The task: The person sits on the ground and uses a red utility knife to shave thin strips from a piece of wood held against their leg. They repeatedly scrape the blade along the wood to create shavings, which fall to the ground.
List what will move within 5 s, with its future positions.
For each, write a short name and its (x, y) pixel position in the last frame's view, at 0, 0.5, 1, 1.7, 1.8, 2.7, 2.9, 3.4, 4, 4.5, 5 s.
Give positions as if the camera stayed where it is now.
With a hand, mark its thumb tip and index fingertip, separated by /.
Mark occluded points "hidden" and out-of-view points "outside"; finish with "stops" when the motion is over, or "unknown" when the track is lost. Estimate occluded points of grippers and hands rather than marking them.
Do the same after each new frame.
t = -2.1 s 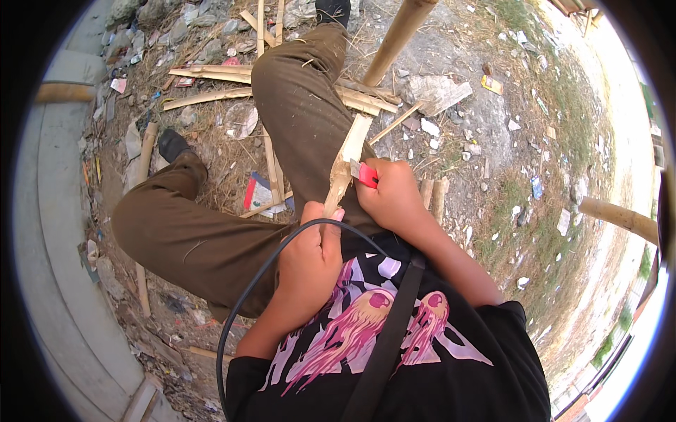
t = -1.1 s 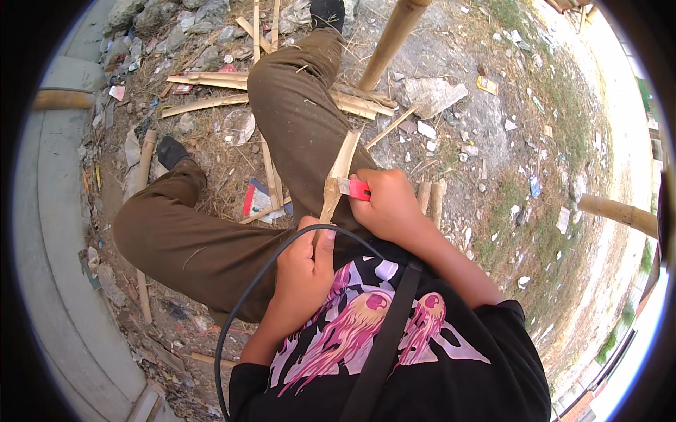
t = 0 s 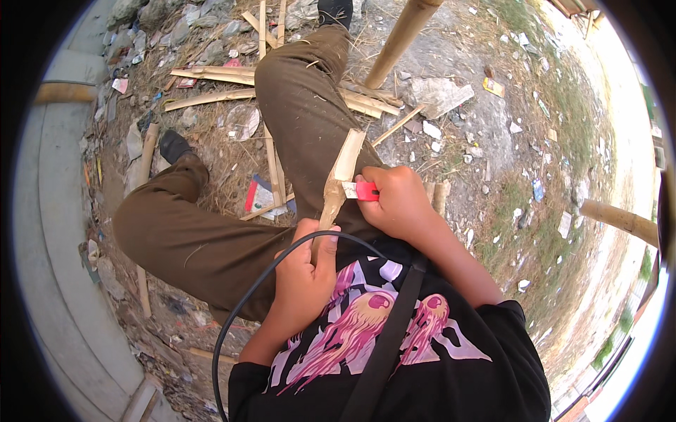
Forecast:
flat bamboo strip: (335, 190) (331, 191) (339, 201) (336, 186) (337, 186) (346, 195) (335, 205) (322, 183) (331, 183) (333, 185) (321, 211)
red utility knife: (365, 191) (357, 188) (375, 175) (363, 193) (362, 191) (379, 169) (369, 170) (409, 148) (360, 158) (358, 167) (444, 102)
left hand: (334, 232)/(329, 239) (329, 236)/(326, 240) (335, 244)/(328, 249) (335, 232)/(330, 236) (334, 232)/(331, 235) (341, 241)/(333, 244) (339, 252)/(331, 257) (311, 230)/(325, 222) (321, 212)/(323, 239) (321, 223)/(327, 247) (301, 248)/(309, 275)
right hand: (361, 188)/(372, 193) (356, 189)/(365, 194) (364, 176)/(372, 185) (355, 191)/(363, 192) (355, 192)/(362, 191) (369, 171)/(373, 177) (363, 167)/(371, 175) (391, 134)/(398, 161) (351, 160)/(362, 165) (352, 170)/(359, 172) (426, 104)/(425, 127)

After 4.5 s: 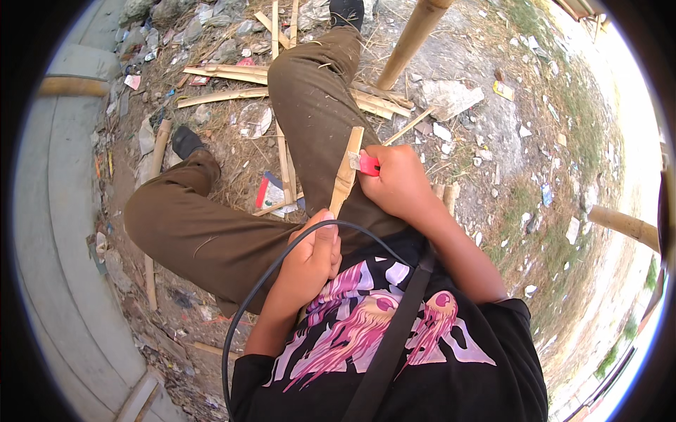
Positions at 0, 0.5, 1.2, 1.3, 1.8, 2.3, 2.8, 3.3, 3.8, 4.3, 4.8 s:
flat bamboo strip: (343, 181) (331, 206) (345, 200) (343, 202) (359, 209) (349, 196) (358, 218) (344, 203) (349, 218) (335, 198) (339, 197)
red utility knife: (369, 165) (454, 104) (364, 191) (364, 193) (404, 133) (368, 205) (425, 117) (370, 210) (474, 102) (363, 189) (367, 172)
left hand: (331, 218)/(336, 242) (310, 242)/(317, 269) (330, 233)/(327, 263) (332, 236)/(328, 263) (344, 252)/(343, 257) (333, 238)/(332, 265) (345, 256)/(342, 265) (339, 247)/(335, 258) (341, 253)/(343, 263) (333, 243)/(334, 245) (335, 240)/(332, 250)
right hand: (362, 168)/(369, 170) (436, 105)/(434, 127) (358, 188)/(366, 183) (363, 185)/(369, 186) (388, 142)/(389, 159) (364, 200)/(378, 205) (415, 130)/(422, 142) (369, 201)/(379, 203) (452, 99)/(457, 116) (363, 186)/(369, 182) (361, 166)/(371, 165)

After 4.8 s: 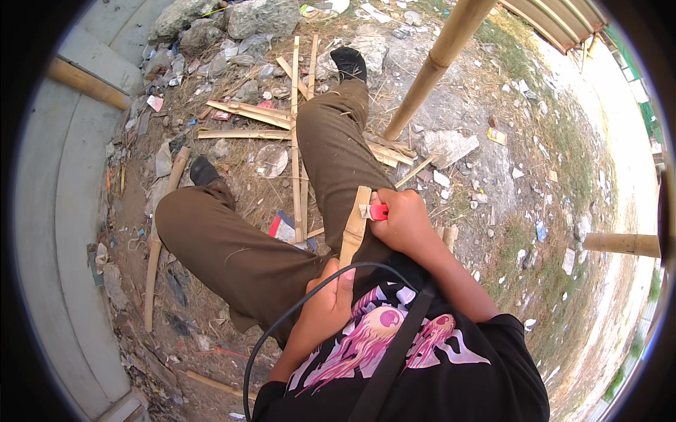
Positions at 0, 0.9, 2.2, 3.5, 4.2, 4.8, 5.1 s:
flat bamboo strip: (354, 232) (367, 209) (363, 225) (367, 229) (367, 224) (349, 246) (360, 243)
red utility knife: (377, 212) (383, 224) (398, 219) (456, 195) (380, 236) (366, 256) (378, 254)
left hand: (350, 270)/(346, 280) (359, 257)/(355, 232) (352, 264)/(363, 267) (359, 267)/(358, 281) (363, 264)/(355, 282) (341, 289)/(340, 304) (353, 284)/(349, 298)
right hand: (373, 207)/(380, 206) (381, 226)/(391, 229) (393, 223)/(403, 225) (441, 188)/(449, 206) (374, 219)/(386, 224) (361, 238)/(374, 243) (374, 251)/(385, 247)

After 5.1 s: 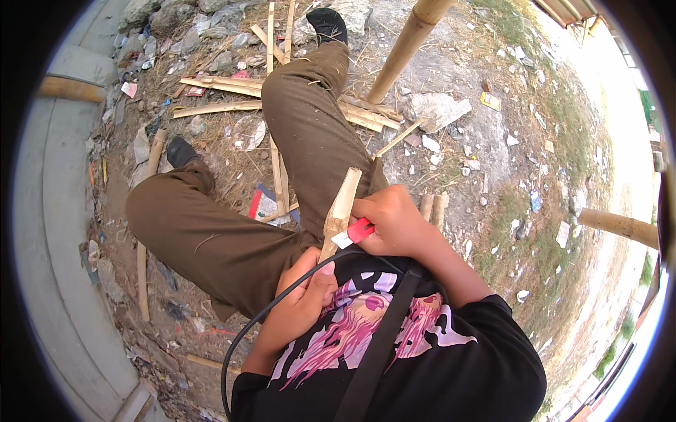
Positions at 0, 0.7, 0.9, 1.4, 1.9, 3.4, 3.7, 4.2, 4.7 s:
flat bamboo strip: (337, 219) (330, 210) (339, 222) (339, 198) (339, 198) (228, 256) (283, 192) (293, 164) (308, 161)
red utility knife: (359, 230) (360, 199) (391, 122) (367, 181) (369, 166) (295, 164) (326, 106) (308, 96) (337, 150)
left hand: (331, 265)/(328, 280) (328, 254)/(326, 270) (333, 268)/(331, 282) (320, 245)/(329, 218) (330, 248)/(331, 261) (214, 404)/(212, 385) (215, 337)/(185, 325) (277, 132)/(299, 155) (309, 155)/(318, 190)
right hand: (354, 227)/(366, 222) (357, 188)/(366, 192) (376, 130)/(385, 135) (353, 198)/(376, 182) (362, 177)/(383, 170) (258, 146)/(251, 163) (281, 96)/(276, 104) (282, 113)/(282, 118) (330, 159)/(337, 148)

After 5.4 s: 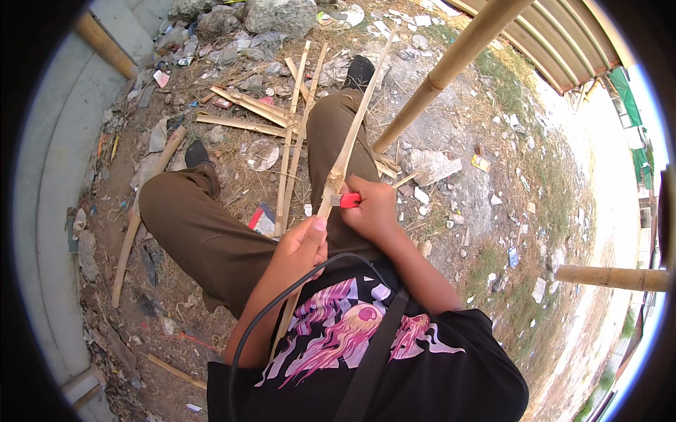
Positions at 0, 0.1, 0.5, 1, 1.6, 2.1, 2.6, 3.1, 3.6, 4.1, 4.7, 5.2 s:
flat bamboo strip: (328, 199) (329, 200) (348, 207) (345, 212) (353, 218) (348, 217) (339, 218) (325, 227) (326, 234) (321, 245) (292, 270) (268, 274)
red utility knife: (350, 200) (360, 212) (375, 189) (442, 120) (406, 164) (390, 172) (410, 162) (355, 219) (354, 220) (360, 209) (355, 200) (367, 188)
left hand: (323, 216)/(322, 243) (323, 217)/(323, 240) (339, 233)/(330, 250) (330, 252)/(332, 264) (330, 260)/(324, 262) (329, 260)/(323, 261) (320, 264)/(315, 265) (315, 249)/(315, 242) (320, 256)/(322, 255) (310, 277)/(312, 273) (269, 322)/(275, 308) (246, 351)/(251, 336)
right hand: (340, 188)/(355, 199) (346, 196)/(363, 204) (369, 194)/(374, 194) (426, 123)/(429, 139) (397, 179)/(405, 185) (387, 188)/(396, 192) (399, 172)/(412, 179) (351, 230)/(366, 223) (348, 224)/(359, 223) (348, 216)/(359, 218) (346, 199)/(361, 208) (368, 194)/(371, 203)

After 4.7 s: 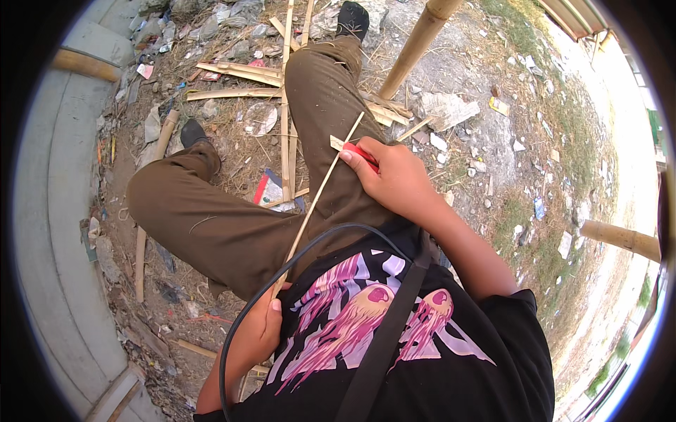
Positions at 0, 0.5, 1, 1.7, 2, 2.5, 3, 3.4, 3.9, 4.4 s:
flat bamboo strip: (297, 241) (272, 247) (319, 211) (328, 206) (327, 205) (321, 219) (275, 255) (201, 254) (317, 196) (326, 201)
red utility knife: (358, 154) (370, 139) (356, 189) (345, 218) (343, 218) (350, 194) (369, 156) (367, 152) (362, 186) (351, 191)
left hand: (277, 301)/(283, 283) (255, 334)/(261, 316) (313, 240)/(310, 205) (318, 239)/(315, 212) (315, 239)/(313, 216) (304, 261)/(306, 234) (234, 322)/(238, 298) (184, 353)/(187, 334) (308, 225)/(324, 229) (316, 214)/(311, 242)
right hand: (347, 155)/(367, 162) (371, 145)/(379, 155) (354, 202)/(368, 191) (343, 228)/(364, 222) (342, 228)/(357, 219) (345, 199)/(363, 196) (359, 159)/(376, 165) (369, 161)/(379, 167) (358, 194)/(375, 189) (348, 202)/(366, 196)

